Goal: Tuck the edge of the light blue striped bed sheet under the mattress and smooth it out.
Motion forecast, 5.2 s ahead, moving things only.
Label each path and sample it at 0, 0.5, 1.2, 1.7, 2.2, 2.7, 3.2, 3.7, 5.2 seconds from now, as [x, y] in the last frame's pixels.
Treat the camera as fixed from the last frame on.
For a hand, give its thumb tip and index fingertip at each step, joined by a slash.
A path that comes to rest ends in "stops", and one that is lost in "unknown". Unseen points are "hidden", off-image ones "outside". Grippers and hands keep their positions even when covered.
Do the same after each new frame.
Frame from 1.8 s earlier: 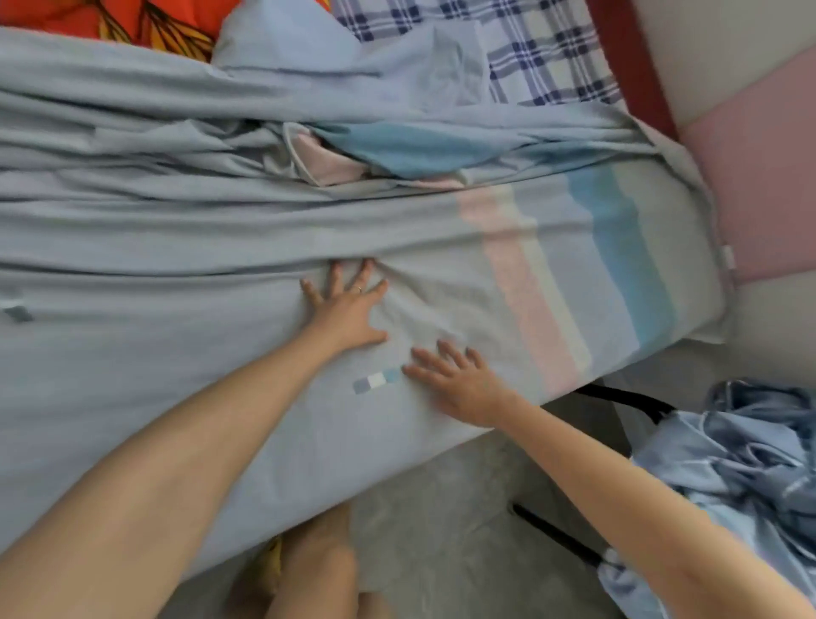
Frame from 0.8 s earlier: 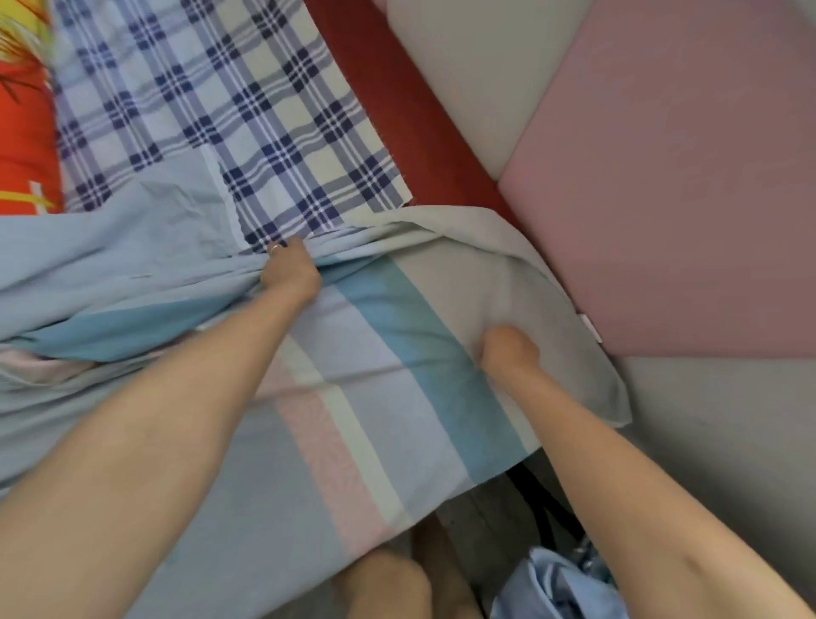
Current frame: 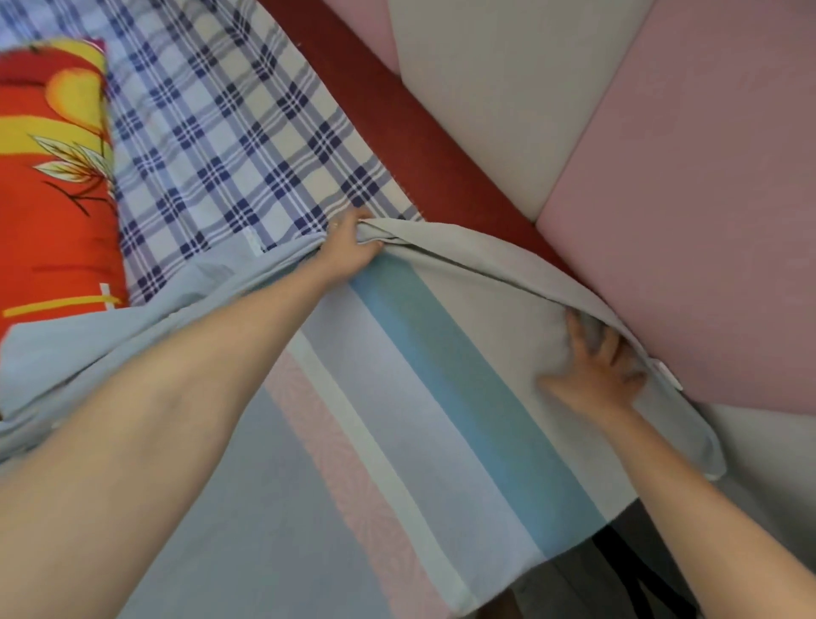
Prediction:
light blue striped bed sheet: [306, 434] [355, 419] [428, 431] [450, 443] [452, 429] [432, 435] [427, 427] [438, 421] [316, 435]
left hand: [380, 243]/[368, 219] [545, 372]/[559, 334] [609, 361]/[580, 324] [609, 364]/[572, 317] [617, 354]/[572, 310] [602, 355]/[573, 311] [591, 344]/[552, 303] [596, 329]/[543, 304] [436, 296]/[427, 240]
right hand: [539, 379]/[576, 308] [613, 417]/[664, 401] [615, 427]/[642, 401] [632, 423]/[684, 432] [665, 438]/[661, 406] [660, 416]/[659, 393] [614, 411]/[637, 399] [644, 411]/[653, 401] [487, 405]/[456, 346]

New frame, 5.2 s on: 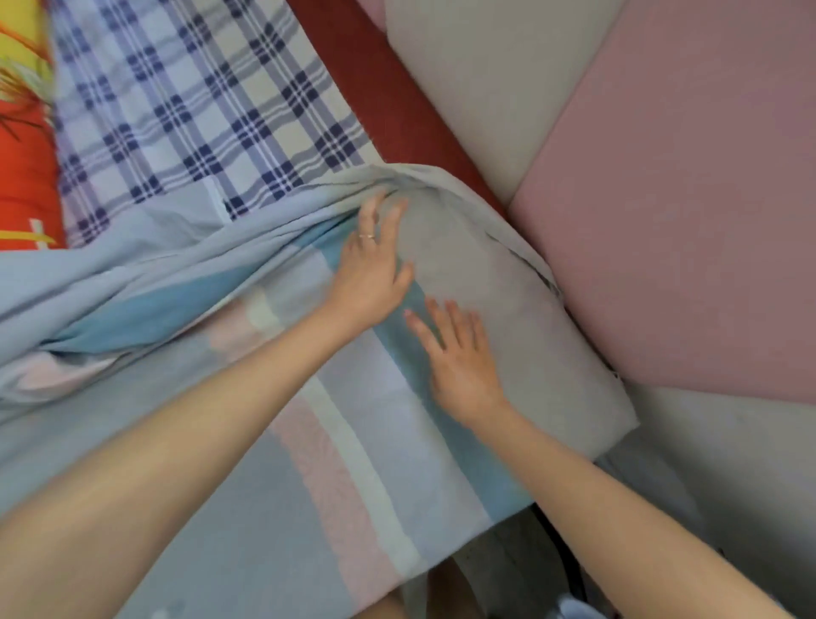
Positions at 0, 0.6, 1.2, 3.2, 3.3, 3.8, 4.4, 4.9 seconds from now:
light blue striped bed sheet: [268, 396] [168, 426] hidden hidden hidden hidden hidden outside
orange and yellow printed pillow: [25, 147] [25, 147] [25, 147] hidden hidden outside outside outside
left hand: [404, 264]/[398, 205] [236, 474]/[175, 426] outside unknown
right hand: [445, 378]/[420, 317] [257, 474]/[247, 442] outside unknown

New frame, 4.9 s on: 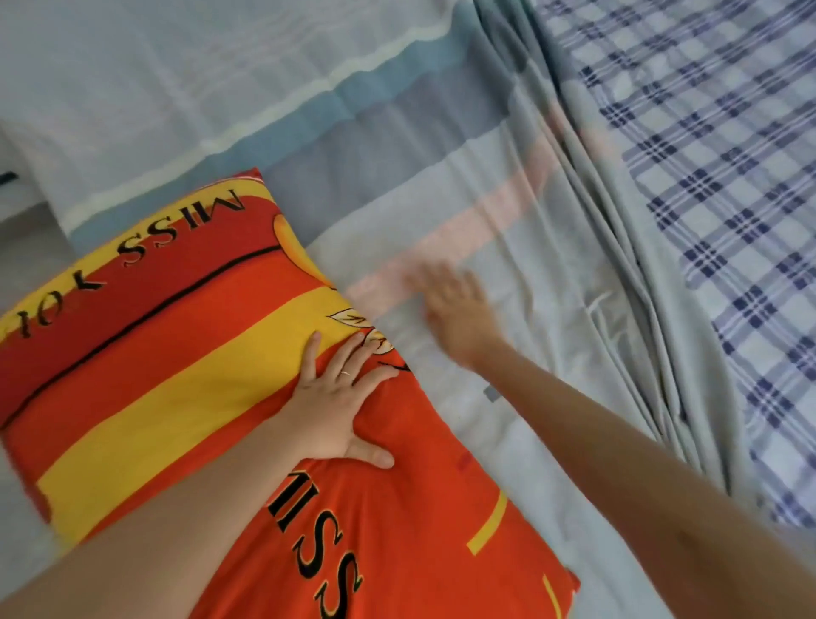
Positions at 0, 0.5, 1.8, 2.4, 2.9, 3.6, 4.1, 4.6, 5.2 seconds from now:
light blue striped bed sheet: [523, 306] [505, 363] [581, 423] [581, 423] outside outside outside outside outside
orange and yellow printed pillow: [249, 440] [252, 459] [216, 509] outside stops
left hand: [397, 464]/[400, 357] [405, 450]/[376, 387] [419, 280]/[390, 319] outside outside outside outside outside outside
right hand: [429, 310]/[416, 276] [444, 353]/[431, 314] [382, 475]/[399, 445] outside outside outside outside outside outside

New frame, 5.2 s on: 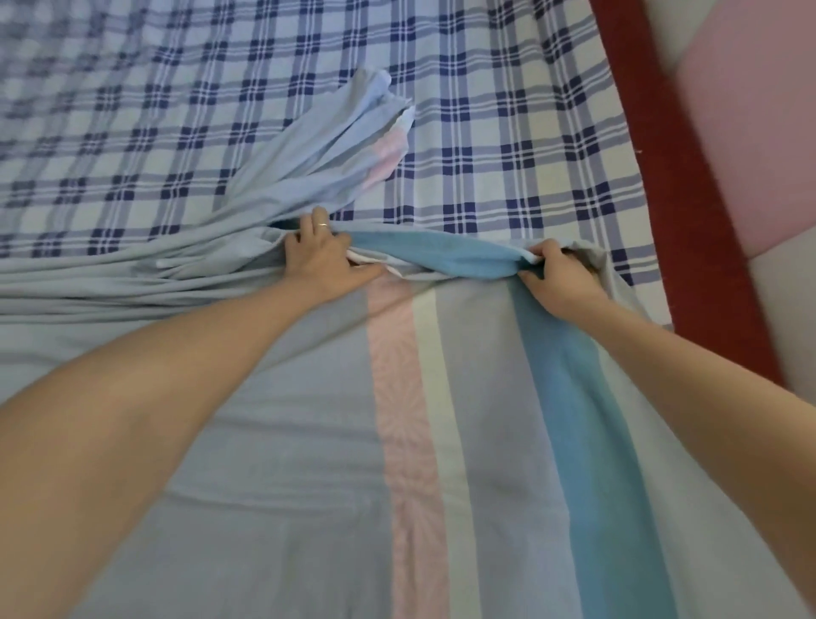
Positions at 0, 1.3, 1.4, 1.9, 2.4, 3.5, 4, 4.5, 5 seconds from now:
light blue striped bed sheet: [331, 408] [223, 489] [236, 494] [224, 259] [265, 333] [450, 355] [507, 333] [469, 307] [438, 407]
left hand: [378, 263]/[349, 242] [303, 359]/[293, 277] [312, 374]/[298, 341] outside [364, 348]/[350, 304] [580, 228]/[572, 215] [653, 193]/[654, 190] [673, 335]/[666, 275] outside/[489, 539]
right hand: [524, 268]/[533, 254] [374, 440]/[352, 445] [349, 467]/[371, 461] outside [568, 306]/[578, 237] [774, 442]/[775, 436] [794, 462]/outside [654, 529]/[657, 456] outside/[618, 575]

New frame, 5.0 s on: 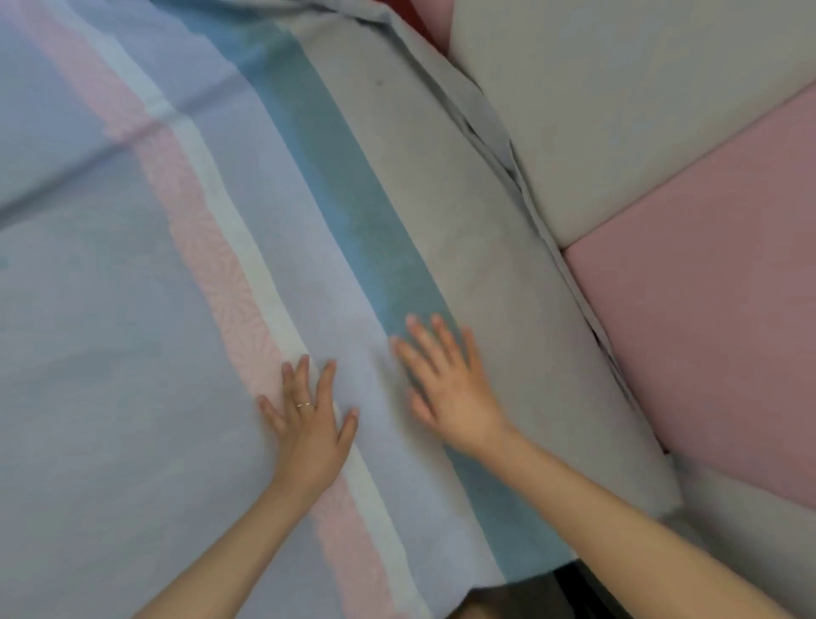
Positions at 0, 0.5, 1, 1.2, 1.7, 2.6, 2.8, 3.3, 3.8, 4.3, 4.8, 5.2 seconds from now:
light blue striped bed sheet: [255, 294] [303, 339] [332, 345] [341, 334] [355, 328] [376, 304] [395, 305] [392, 318] [358, 336] [370, 374] [377, 379] [387, 414]
left hand: [352, 410]/[329, 368] [417, 463]/[396, 406] [505, 492]/[515, 448] [535, 422]/[530, 386] [537, 384]/[541, 360] [606, 353]/[568, 330] [609, 351]/[568, 314] [597, 343]/[568, 317] [490, 435]/[479, 402] [474, 496]/[465, 465] [478, 480]/[466, 457] [533, 561]/[539, 559]
right hand: [417, 392]/[401, 339] [569, 499]/[578, 447] [647, 454]/[650, 425] [643, 402]/[626, 401] [604, 401]/[606, 393] [583, 386]/[576, 394] [607, 408]/[632, 374] [600, 421]/[605, 415] [658, 505]/[595, 496] [630, 553]/[605, 538] [594, 505]/[594, 510] [656, 469]/[615, 467]

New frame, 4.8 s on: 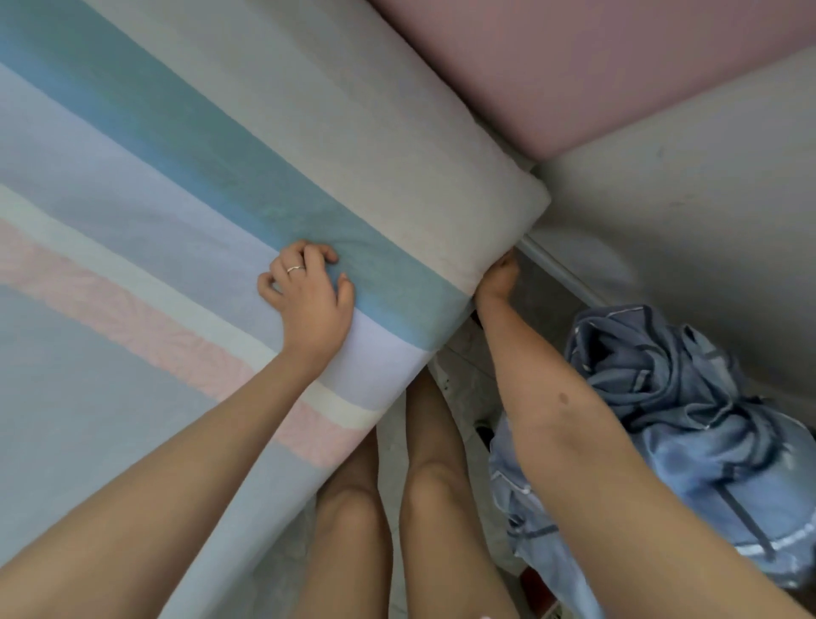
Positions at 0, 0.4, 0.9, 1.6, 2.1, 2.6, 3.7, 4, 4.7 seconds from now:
light blue striped bed sheet: [204, 230] [201, 253] [185, 270] [171, 298] [207, 345] [234, 383] [169, 447] [162, 432] [77, 326]
left hand: [338, 277]/[326, 263] [403, 322]/[410, 318] [384, 340]/[402, 331] [354, 379]/[373, 377] [337, 466]/[330, 451] [323, 457]/[315, 454] [256, 501]/[259, 500] [247, 518]/[274, 513] [242, 283]/[105, 216]
right hand: [496, 258]/[490, 260] [506, 169]/[492, 203] [507, 204]/[497, 193] [519, 207]/[512, 222] [403, 372]/[384, 368] [405, 371]/[393, 363] [351, 390]/[357, 376] [361, 380]/[399, 333] [358, 185]/[378, 110]

